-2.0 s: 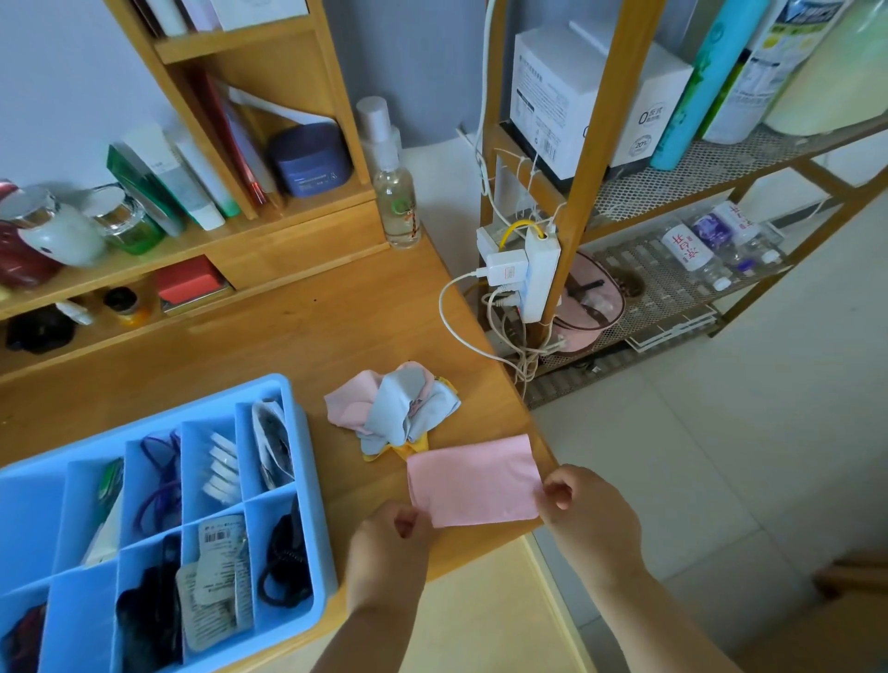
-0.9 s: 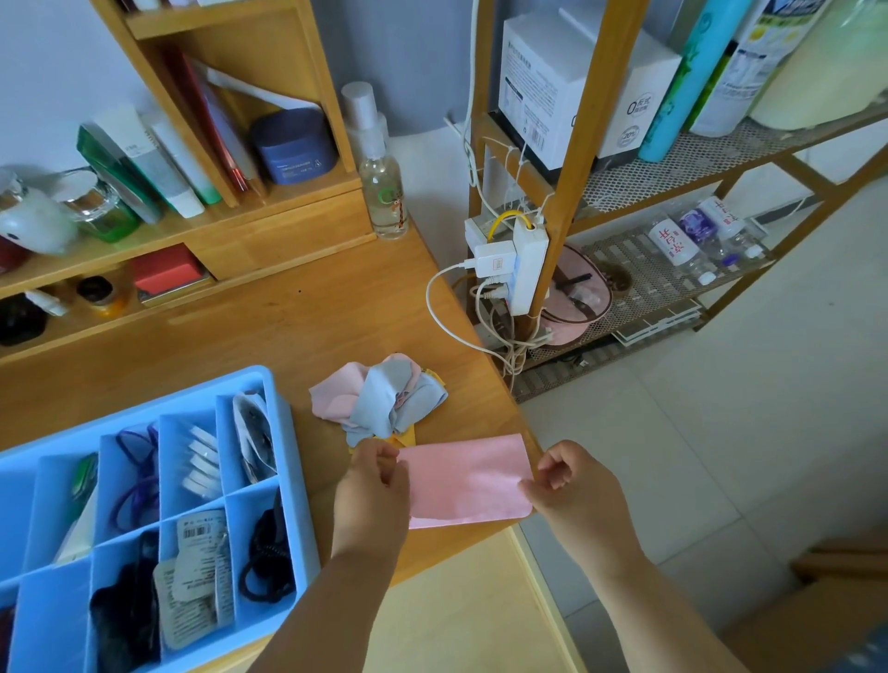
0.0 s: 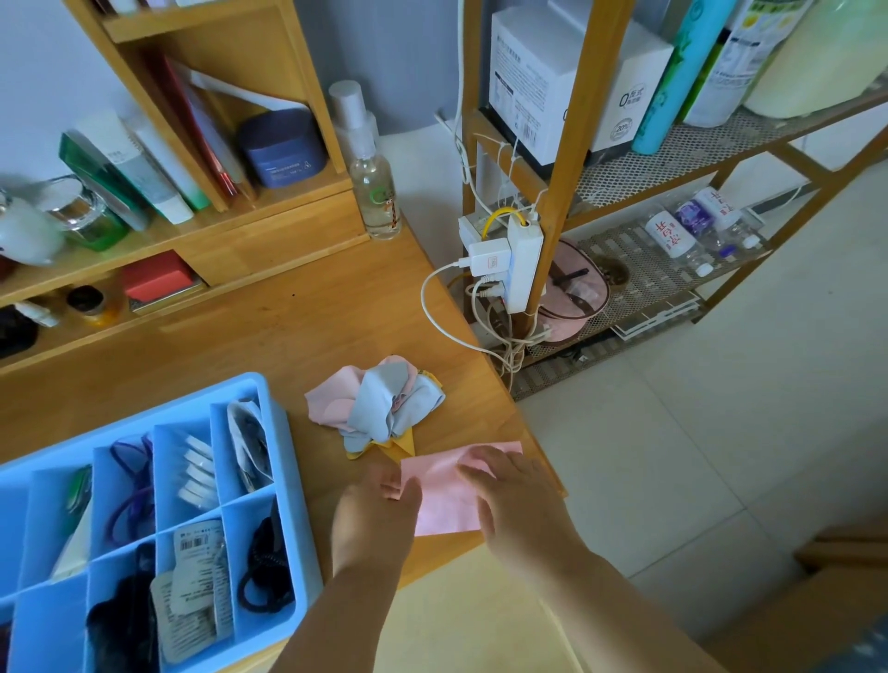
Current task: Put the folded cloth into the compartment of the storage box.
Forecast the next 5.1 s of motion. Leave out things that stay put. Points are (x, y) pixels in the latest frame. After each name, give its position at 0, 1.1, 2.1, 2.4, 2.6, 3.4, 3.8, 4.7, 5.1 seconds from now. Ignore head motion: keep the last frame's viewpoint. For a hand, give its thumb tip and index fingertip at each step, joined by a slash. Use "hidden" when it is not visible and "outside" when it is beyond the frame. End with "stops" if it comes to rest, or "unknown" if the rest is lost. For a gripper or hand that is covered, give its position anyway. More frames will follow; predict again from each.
pink cloth: (451, 488) (478, 480) (470, 432) stops
light blue cloth: (377, 400) (377, 400) (396, 455) (413, 496) (424, 494) (451, 483) (438, 492) (469, 476) (473, 475)
left hand: (411, 478)/(405, 489) (420, 465)/(430, 458) (376, 444)/(379, 457) (373, 456)/(382, 463) (385, 453)/(396, 448) (426, 522)/(445, 492) (405, 479)/(396, 466) (425, 460)/(430, 454) (452, 455)/(454, 471)
right hand: (479, 507)/(458, 474) (487, 486)/(472, 452) (416, 446)/(410, 447) (452, 479)/(433, 475) (459, 464)/(462, 472) (510, 465)/(485, 469) (481, 488)/(451, 482) (481, 456)/(476, 449) (496, 449)/(492, 448)

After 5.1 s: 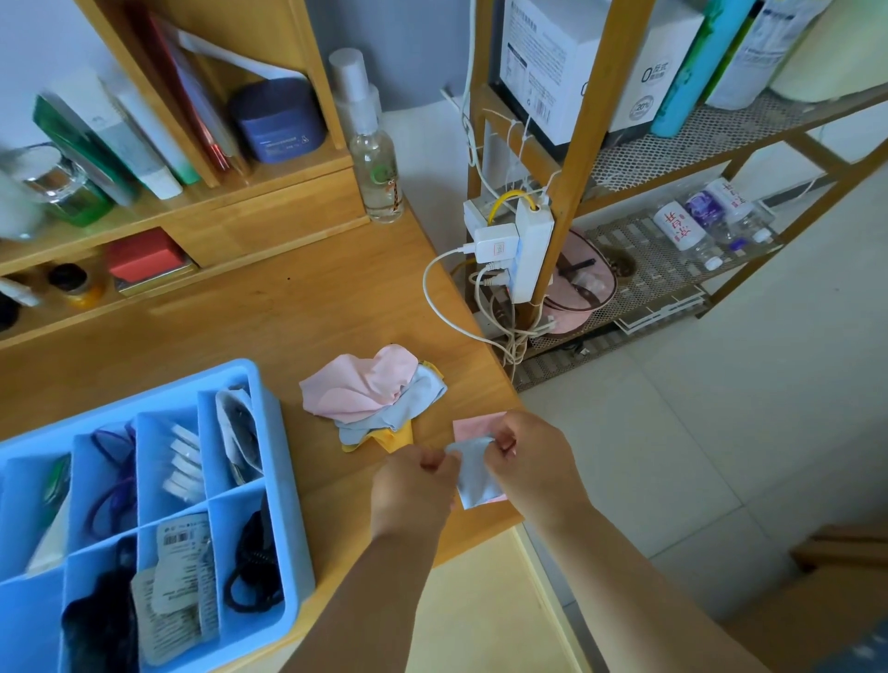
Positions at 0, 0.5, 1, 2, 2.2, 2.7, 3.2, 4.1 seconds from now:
light blue cloth: (475, 472) (494, 461) (496, 467) hidden hidden (485, 492) stops
pink cloth with printed text: (359, 383) (359, 383) (359, 383) (387, 371) (364, 391) (387, 466) (400, 474) (408, 490)
left hand: (453, 450)/(455, 467) (475, 454)/(466, 453) (476, 463)/(486, 440) (370, 392)/(384, 395) (371, 401)/(393, 410) (353, 448)/(361, 452) (357, 411)/(374, 425) (385, 432)/(381, 422)
right hand: (499, 445)/(495, 444) (495, 452)/(483, 438) (509, 441)/(510, 421) (426, 422)/(414, 399) (411, 419)/(399, 399) (439, 438)/(435, 441) (463, 418)/(454, 424) (445, 467)/(446, 451)

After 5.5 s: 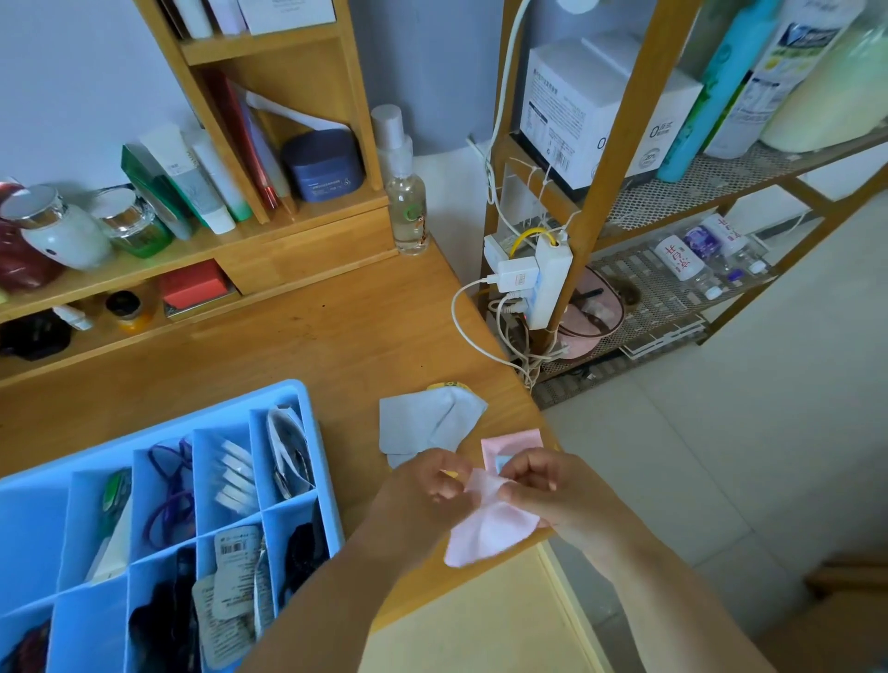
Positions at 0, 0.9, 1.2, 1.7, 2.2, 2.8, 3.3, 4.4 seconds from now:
pink cloth with printed text: (488, 522) (524, 460) (507, 466) (504, 475) (485, 488) stops
light blue cloth: (430, 420) (430, 420) (445, 412) (445, 417) (413, 451) (404, 471) (416, 464) (446, 440)
left hand: (478, 489)/(474, 471) (481, 469)/(499, 447) (414, 434)/(422, 409) (407, 412)/(411, 413) (409, 409)/(419, 425) (404, 445)/(414, 465) (403, 437)/(419, 399) (407, 414)/(410, 424)
right hand: (504, 493)/(501, 492) (520, 483)/(506, 470) (510, 489)/(482, 442) (504, 451)/(489, 438) (478, 409)/(471, 413) (442, 444)/(446, 456) (462, 437)/(466, 451) (497, 416)/(501, 422)

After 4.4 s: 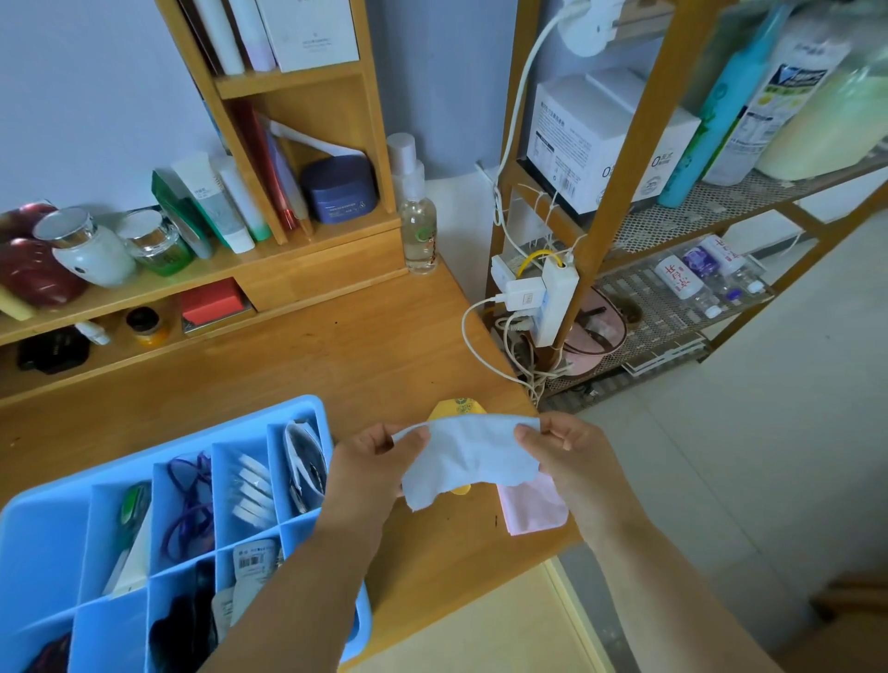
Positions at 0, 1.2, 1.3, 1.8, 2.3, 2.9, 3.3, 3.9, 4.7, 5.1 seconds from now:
light blue cloth: (469, 455) (537, 519) (541, 497) (523, 486) (516, 486) (534, 512) stops
yellow cloth: (457, 411) (457, 411) (457, 411) (457, 411) (458, 439) (426, 464) (405, 491) (441, 476) (441, 463) (434, 465)
left hand: (423, 430)/(425, 440) (522, 513)/(503, 475) (513, 491)/(497, 451) (473, 457)/(476, 445) (429, 427)/(430, 423) (426, 436)/(427, 443) (442, 405)/(433, 440) (409, 434)/(388, 448) (382, 441)/(390, 423) (373, 433)/(378, 427)
right hand: (511, 432)/(513, 438) (556, 489)/(550, 496) (559, 467)/(554, 475) (527, 479)/(516, 466) (509, 475)/(494, 456) (474, 425)/(458, 403) (474, 389)/(441, 410) (478, 428)/(470, 427) (496, 440)/(505, 382) (504, 446)/(484, 406)

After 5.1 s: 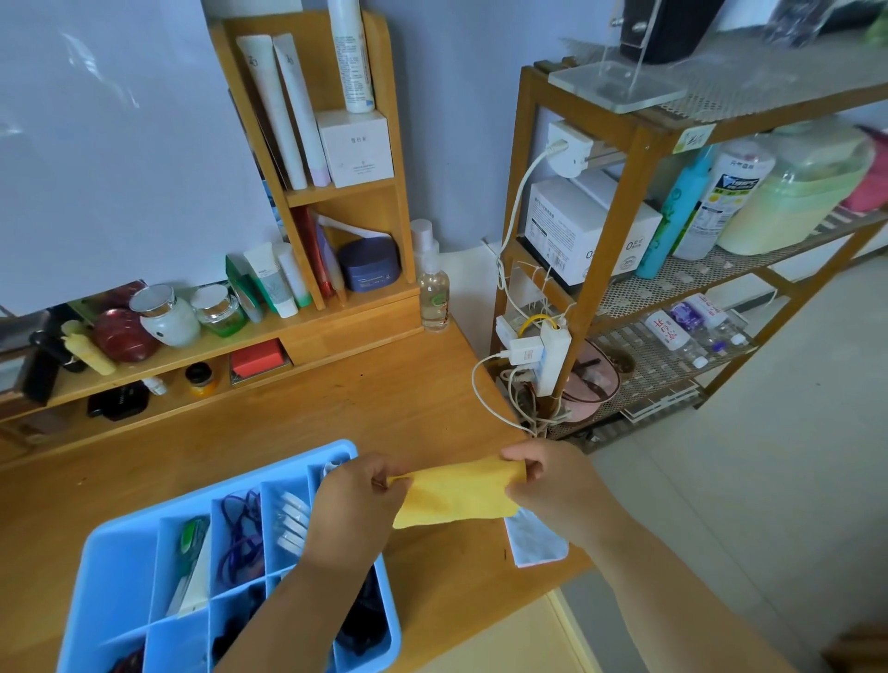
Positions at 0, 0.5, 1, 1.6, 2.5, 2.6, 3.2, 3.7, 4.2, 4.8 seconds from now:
light blue cloth: (534, 538) (534, 538) (534, 538) (534, 538) (534, 538) (534, 538) (447, 512) outside hidden hidden
yellow cloth: (459, 493) (479, 476) (491, 478) (543, 546) (536, 521) (540, 527) (465, 567) outside outside (73, 585)
left hand: (404, 471)/(408, 466) (421, 438)/(429, 442) (455, 470)/(450, 455) (515, 524)/(509, 512) (518, 505)/(503, 486) (529, 518)/(518, 505) (466, 558)/(459, 547) outside outside (62, 573)/(83, 530)
right hand: (511, 483)/(494, 449) (522, 443)/(501, 438) (524, 457)/(511, 456) (531, 519)/(527, 530) (551, 506)/(549, 493) (553, 511)/(549, 493) (468, 569)/(462, 525) outside outside (130, 632)/(163, 602)

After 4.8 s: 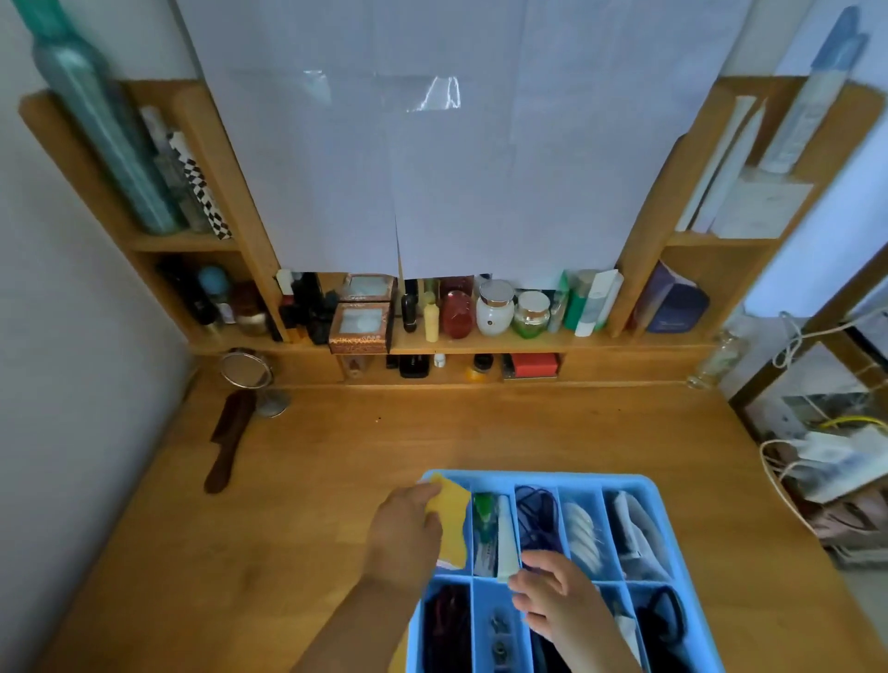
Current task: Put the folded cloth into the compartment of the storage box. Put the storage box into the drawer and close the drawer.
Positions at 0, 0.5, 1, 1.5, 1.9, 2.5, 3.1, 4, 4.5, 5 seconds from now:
pink cloth: hidden hidden (451, 536) (448, 536) (444, 532) outside outside outside outside outside
yellow cloth: (448, 519) (452, 494) (473, 532) (469, 531) (467, 527) outside outside outside outside outside
blue compartment storage box: (552, 581) (552, 581) (552, 581) (549, 582) (543, 581) outside outside outside outside outside
left hand: (433, 504)/(442, 473) (454, 519)/(453, 484) (420, 568)/(420, 530) (421, 579)/(416, 549) (422, 573)/(421, 554) outside outside outside outside outside
right hand: (504, 584)/(511, 566) (531, 598)/(527, 578) (661, 614)/(649, 597) (694, 594)/(681, 559) (690, 598)/(679, 568) outside outside outside outside outside

